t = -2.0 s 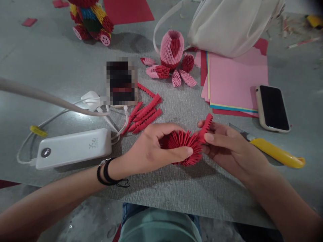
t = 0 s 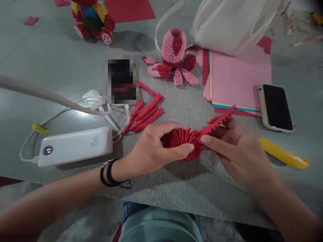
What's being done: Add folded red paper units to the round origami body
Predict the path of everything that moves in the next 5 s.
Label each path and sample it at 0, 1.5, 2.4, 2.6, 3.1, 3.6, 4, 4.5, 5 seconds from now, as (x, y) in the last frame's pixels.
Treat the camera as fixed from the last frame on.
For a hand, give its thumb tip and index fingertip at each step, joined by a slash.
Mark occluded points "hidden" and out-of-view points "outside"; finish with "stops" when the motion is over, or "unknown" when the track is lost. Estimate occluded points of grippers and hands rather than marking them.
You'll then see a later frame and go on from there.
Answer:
round red origami body: (184, 143) (184, 141) (181, 141) (180, 141) (180, 142) (179, 141) (182, 136) (185, 138) (186, 138)
strip of stacked red paper units: (218, 122) (230, 123) (227, 126) (225, 128) (225, 132) (224, 131) (228, 122) (212, 126) (210, 125)
left hand: (195, 148)/(187, 144) (196, 153)/(191, 137) (194, 150)/(188, 138) (194, 149)/(189, 141) (190, 148)/(189, 144) (188, 147)/(188, 144) (193, 137)/(190, 129) (196, 143)/(190, 128) (199, 146)/(192, 131)
right hand: (200, 137)/(210, 122) (195, 139)/(204, 132) (194, 141)/(201, 129) (194, 139)/(199, 133) (193, 142)/(197, 138) (193, 140)/(200, 134) (203, 132)/(211, 123) (203, 134)/(203, 125) (202, 132)/(202, 126)

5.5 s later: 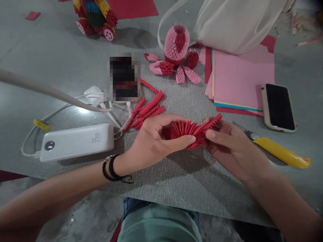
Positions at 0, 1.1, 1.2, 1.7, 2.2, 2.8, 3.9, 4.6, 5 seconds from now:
strip of stacked red paper units: (211, 124) (223, 123) (223, 124) (225, 128) (220, 128) (228, 122) (217, 124) (216, 127) (216, 124)
left hand: (198, 142)/(191, 128) (195, 140)/(191, 133) (194, 140)/(190, 133) (193, 141)/(190, 130) (194, 140)/(191, 130) (192, 136)/(187, 122) (198, 138)/(189, 124) (193, 142)/(190, 129) (192, 139)/(187, 129)
right hand: (202, 129)/(204, 125) (195, 137)/(204, 127) (194, 137)/(204, 127) (192, 141)/(201, 127) (194, 136)/(200, 128) (202, 130)/(211, 120) (199, 133)/(210, 117) (191, 138)/(201, 124) (195, 135)/(206, 121)

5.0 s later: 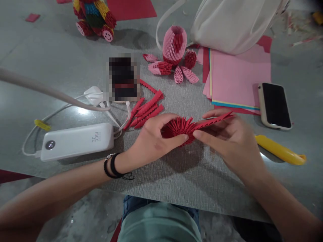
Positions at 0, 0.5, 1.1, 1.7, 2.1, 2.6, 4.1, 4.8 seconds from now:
left hand: (190, 137)/(185, 127) (187, 135)/(186, 126) (195, 137)/(188, 116) (195, 139)/(188, 121) (192, 137)/(186, 121) (190, 137)/(185, 122) (193, 140)/(182, 120) (194, 138)/(182, 124)
right hand: (193, 133)/(204, 119) (191, 134)/(204, 123) (202, 124)/(208, 117) (197, 129)/(203, 120) (191, 133)/(201, 123) (189, 133)/(199, 124) (200, 129)/(205, 119) (197, 130)/(203, 120)

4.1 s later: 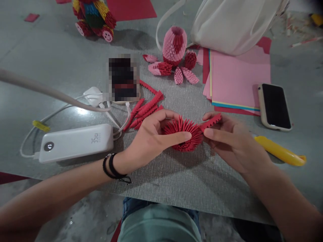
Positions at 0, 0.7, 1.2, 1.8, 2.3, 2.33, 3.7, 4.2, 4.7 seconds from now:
round red origami body: (182, 134) (181, 134) (180, 131) (180, 133) (178, 132) (177, 132) (179, 132) (179, 121) (181, 130)
strip of stacked red paper units: (211, 122) (210, 123) (213, 122) (212, 124) (211, 129) (210, 129) (222, 129) (226, 121) hidden
left hand: (194, 141)/(182, 121) (194, 139)/(183, 125) (192, 139)/(185, 122) (191, 141)/(186, 123) (189, 138)/(185, 123) (189, 139)/(185, 123) (192, 135)/(181, 120) (189, 130)/(181, 110) (191, 137)/(183, 123)
right hand: (201, 130)/(205, 121) (198, 131)/(203, 121) (196, 132)/(205, 123) (193, 135)/(202, 127) (191, 135)/(198, 129) (192, 135)/(198, 128) (200, 134)/(207, 128) (205, 126)/(214, 118) (202, 139)/(200, 141)

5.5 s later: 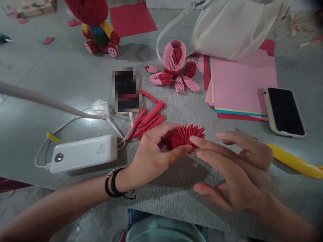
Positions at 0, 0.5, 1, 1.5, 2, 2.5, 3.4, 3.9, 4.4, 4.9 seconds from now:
round red origami body: (184, 138) (186, 137) (189, 141) (186, 146) (183, 147) (182, 142) (181, 141) (186, 142) (185, 146) (186, 149)
single folded red paper unit: hidden hidden (208, 139) (200, 144) (196, 148) (214, 151) (209, 156) (211, 148) (211, 140) (207, 140)
left hand: (194, 151)/(189, 134) (196, 151)/(186, 131) (196, 157)/(190, 133) (197, 158)/(194, 146) (192, 156)/(190, 147) (191, 143)/(183, 135) (189, 138)/(182, 133) (191, 139)/(182, 132) (196, 150)/(194, 139) (199, 155)/(197, 145)
right hand: (196, 179)/(197, 156) (197, 179)/(199, 161) (209, 139)/(207, 135) (202, 143)/(200, 145) (199, 148)/(197, 150) (216, 151)/(210, 152) (215, 154)/(207, 155) (215, 149)/(207, 145) (213, 139)/(208, 137) (206, 137)/(202, 140)

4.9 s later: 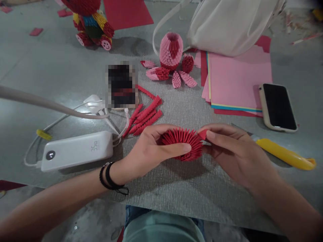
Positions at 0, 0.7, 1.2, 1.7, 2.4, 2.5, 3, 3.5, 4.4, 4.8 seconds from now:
round red origami body: (182, 144) (181, 146) (179, 145) (173, 128) (171, 125) (173, 126) (183, 135) (189, 140) (186, 145) (185, 146)
strip of stacked red paper units: hidden hidden hidden (211, 137) (198, 130) (195, 128) (202, 130) (203, 127) (213, 128) (210, 129)
single folded red paper unit: (203, 135) (199, 137) (194, 140) hidden hidden hidden hidden hidden hidden hidden
left hand: (195, 150)/(193, 140) (194, 153)/(193, 145) (194, 150)/(190, 143) (181, 127)/(177, 119) (171, 117)/(169, 116) (173, 119)/(172, 118) (191, 142)/(190, 130) (188, 147)/(205, 141) (194, 147)/(193, 131) (196, 150)/(195, 134)
right hand: (202, 132)/(198, 135) (200, 134)/(197, 137) (195, 140)/(194, 143) (206, 125)/(200, 122) (196, 133)/(191, 129) (195, 130)/(191, 126) (200, 127)/(200, 127) (200, 129)/(199, 126) (209, 130)/(208, 123) (206, 132)/(206, 127)

